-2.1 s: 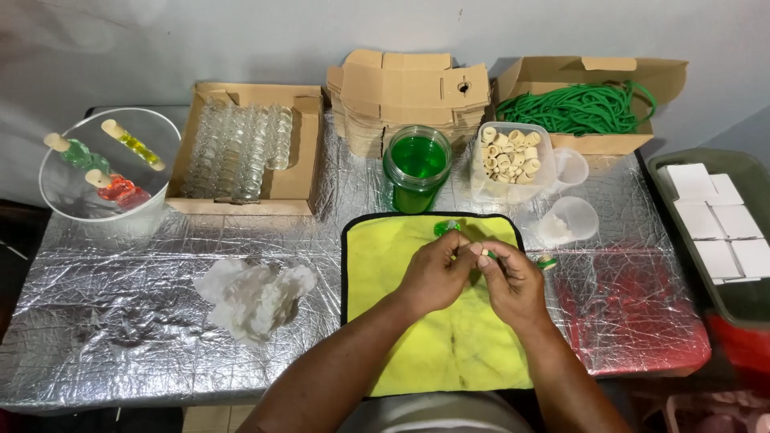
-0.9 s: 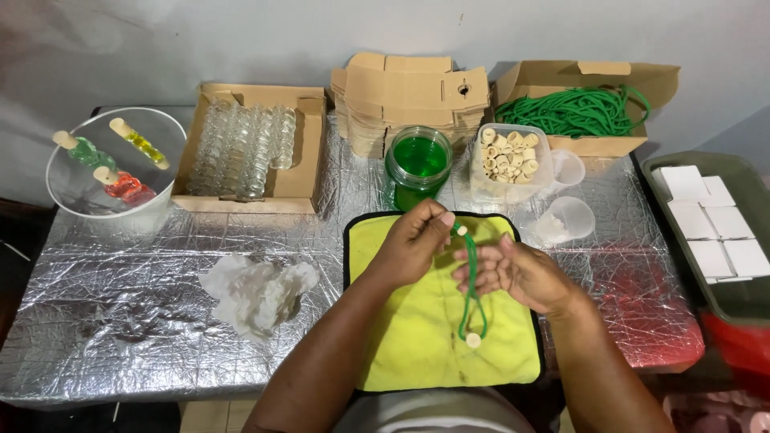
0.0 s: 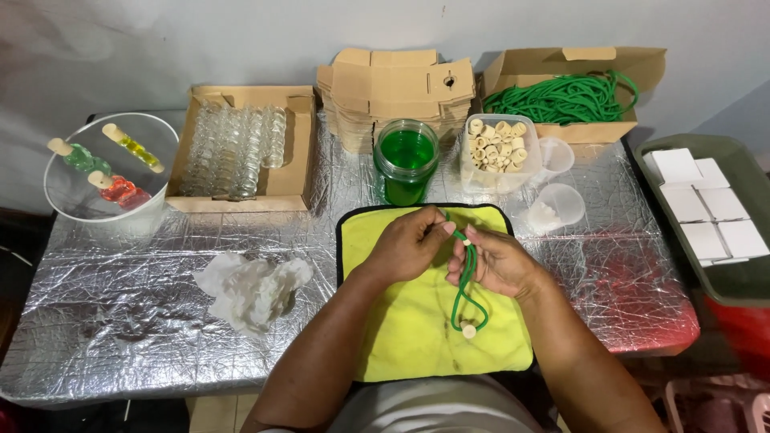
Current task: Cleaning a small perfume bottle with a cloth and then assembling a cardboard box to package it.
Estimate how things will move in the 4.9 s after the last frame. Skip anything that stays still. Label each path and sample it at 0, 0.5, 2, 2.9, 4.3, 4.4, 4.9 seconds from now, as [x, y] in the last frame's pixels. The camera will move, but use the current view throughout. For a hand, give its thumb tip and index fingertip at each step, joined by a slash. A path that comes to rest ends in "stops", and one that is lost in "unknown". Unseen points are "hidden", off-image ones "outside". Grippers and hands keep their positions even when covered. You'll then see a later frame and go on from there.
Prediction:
wooden cap with green cord: [467, 289] [468, 282] [470, 255] [469, 245] [472, 239] [474, 238] [467, 264]
left hand: [449, 228]/[441, 235] [431, 218]/[428, 228] [383, 203]/[385, 212] [362, 196]/[367, 200] [414, 227]/[404, 213] [440, 253]/[425, 234] [477, 296]/[465, 282]
right hand: [472, 227]/[457, 250] [471, 229]/[456, 250] [471, 229]/[455, 251] [470, 228]/[456, 250] [480, 229]/[459, 240] [484, 227]/[462, 237] [473, 263]/[460, 259]

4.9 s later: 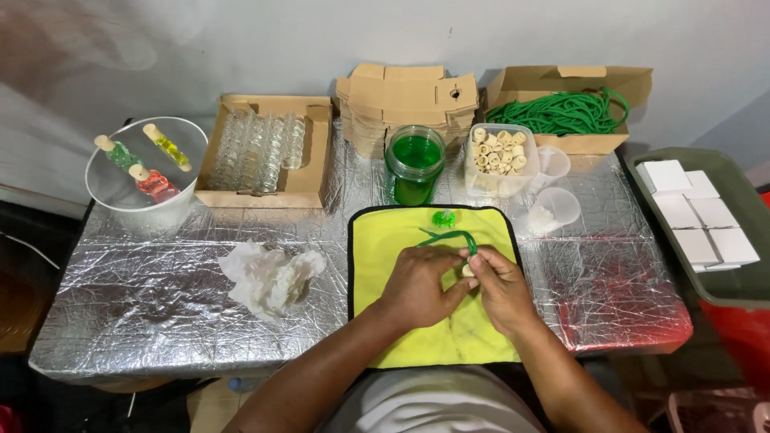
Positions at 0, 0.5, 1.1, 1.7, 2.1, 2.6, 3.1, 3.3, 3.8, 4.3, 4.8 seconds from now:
small glass perfume bottle with green liquid: [444, 219] [444, 219] [444, 219] [444, 219] [444, 219] [444, 219] [444, 219] [444, 219] [442, 220] [453, 214] [452, 205]
wooden cap with green cord: [469, 255] [475, 255] [471, 263] [479, 263] [485, 257] [488, 254] [489, 263] [485, 267] [474, 233] [473, 219] [468, 212]
left hand: [478, 281]/[467, 269] [478, 275]/[468, 263] [477, 255]/[481, 255] [487, 260]/[485, 255] [480, 278]/[469, 271] [481, 261]/[482, 261] [481, 275]/[477, 272] [485, 276]/[483, 270] [442, 232]/[439, 203] [461, 223]/[451, 221] [467, 210]/[456, 208]
right hand: [475, 257]/[463, 254] [486, 256]/[474, 255] [480, 260]/[471, 264] [483, 257]/[470, 260] [491, 260]/[485, 254] [501, 257]/[499, 257] [483, 288]/[498, 255] [479, 283]/[477, 261] [472, 213]/[466, 199] [471, 194]/[462, 181] [467, 191]/[457, 178]

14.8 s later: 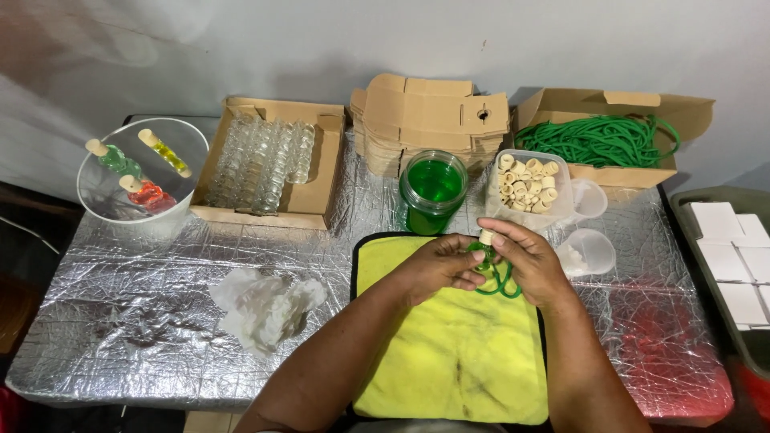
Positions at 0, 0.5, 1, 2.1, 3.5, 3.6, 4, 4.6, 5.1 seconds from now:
small glass perfume bottle with green liquid: [481, 254] [476, 250] [487, 259] [477, 258] [472, 261] [473, 261] [462, 255] stops
left hand: [485, 255]/[486, 249] [486, 257]/[475, 247] [481, 246]/[491, 249] [493, 270]/[474, 257] [507, 271]/[481, 262] [505, 275]/[479, 265] [482, 265]/[464, 249] [483, 266]/[475, 253] [482, 268]/[475, 253]
right hand: [495, 237]/[484, 219] [492, 238]/[482, 222] [502, 239]/[489, 226] [489, 241]/[480, 227] [480, 249]/[473, 233] [480, 250]/[473, 234] [472, 260]/[473, 226] [473, 257]/[473, 237] [475, 256]/[472, 232]

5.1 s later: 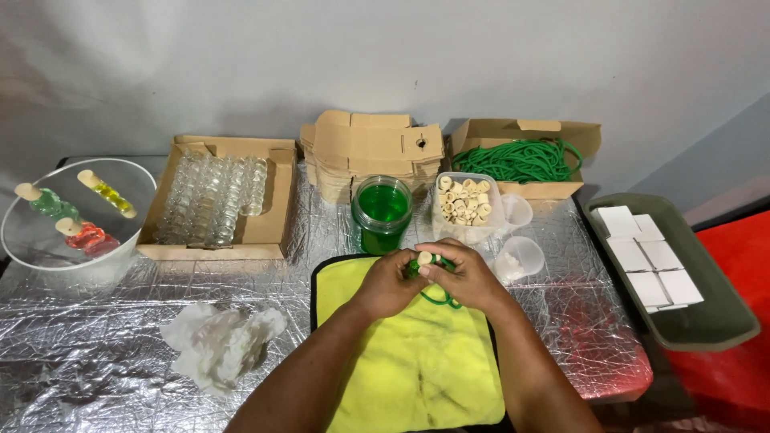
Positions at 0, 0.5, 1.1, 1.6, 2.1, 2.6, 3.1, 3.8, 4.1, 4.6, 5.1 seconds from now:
small glass perfume bottle with green liquid: [415, 267] [418, 268] [417, 268] [418, 267] [419, 277] [424, 282] [435, 284] [432, 253] [422, 247] stops
wooden cap with green cord: [434, 268] [436, 271] [435, 269] [456, 275] [430, 272] [439, 279] [446, 271] [438, 250] [429, 242] [453, 262] [453, 262]
left hand: [431, 279]/[424, 266] [428, 282]/[426, 272] [432, 278]/[427, 265] [431, 275]/[432, 248] [429, 295]/[431, 248] [426, 298]/[430, 242] [431, 306]/[439, 262] [384, 335]/[390, 300] [365, 294]/[372, 265] [318, 153]/[292, 127] [319, 153]/[300, 133]
right hand: [422, 268]/[418, 246] [423, 274]/[418, 253] [445, 272]/[441, 245] [513, 316]/[505, 292] [425, 284]/[418, 263] [433, 288]/[425, 266] [445, 277]/[439, 258] [434, 258]/[428, 238] [430, 249]/[425, 236] [433, 168]/[446, 137] [426, 164]/[444, 139]

